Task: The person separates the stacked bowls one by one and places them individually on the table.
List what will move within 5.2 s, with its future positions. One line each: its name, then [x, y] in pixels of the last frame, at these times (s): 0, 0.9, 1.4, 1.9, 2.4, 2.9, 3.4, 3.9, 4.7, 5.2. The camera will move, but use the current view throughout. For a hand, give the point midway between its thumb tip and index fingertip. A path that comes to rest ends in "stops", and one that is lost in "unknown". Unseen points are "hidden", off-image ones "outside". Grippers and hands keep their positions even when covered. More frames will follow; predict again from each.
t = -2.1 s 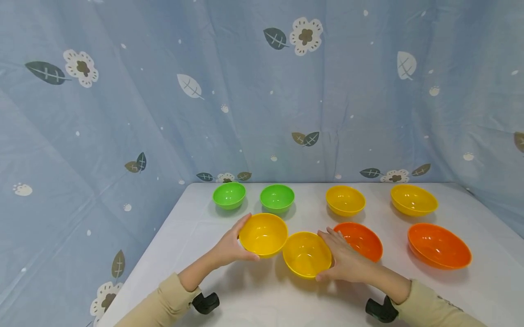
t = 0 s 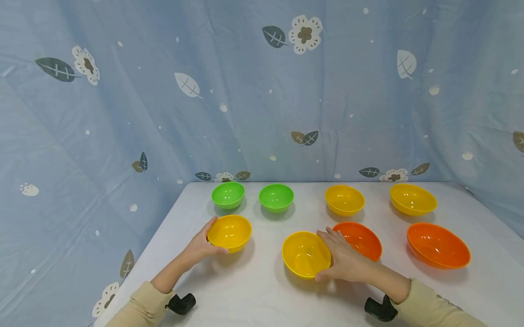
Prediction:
small yellow plastic bowl: [229, 233] [220, 234] [217, 236] [214, 237] stops

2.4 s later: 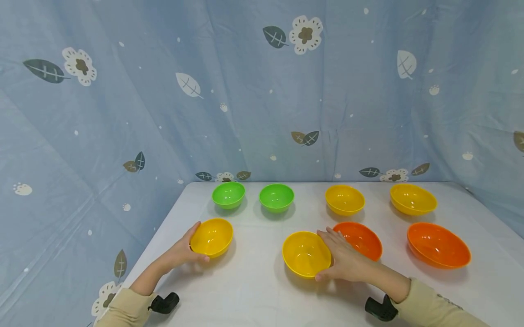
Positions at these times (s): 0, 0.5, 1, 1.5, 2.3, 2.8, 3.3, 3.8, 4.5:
left hand: [201, 241] [198, 237] [205, 230] [225, 226] [254, 230] [274, 243] [289, 253] [297, 255] [299, 255]

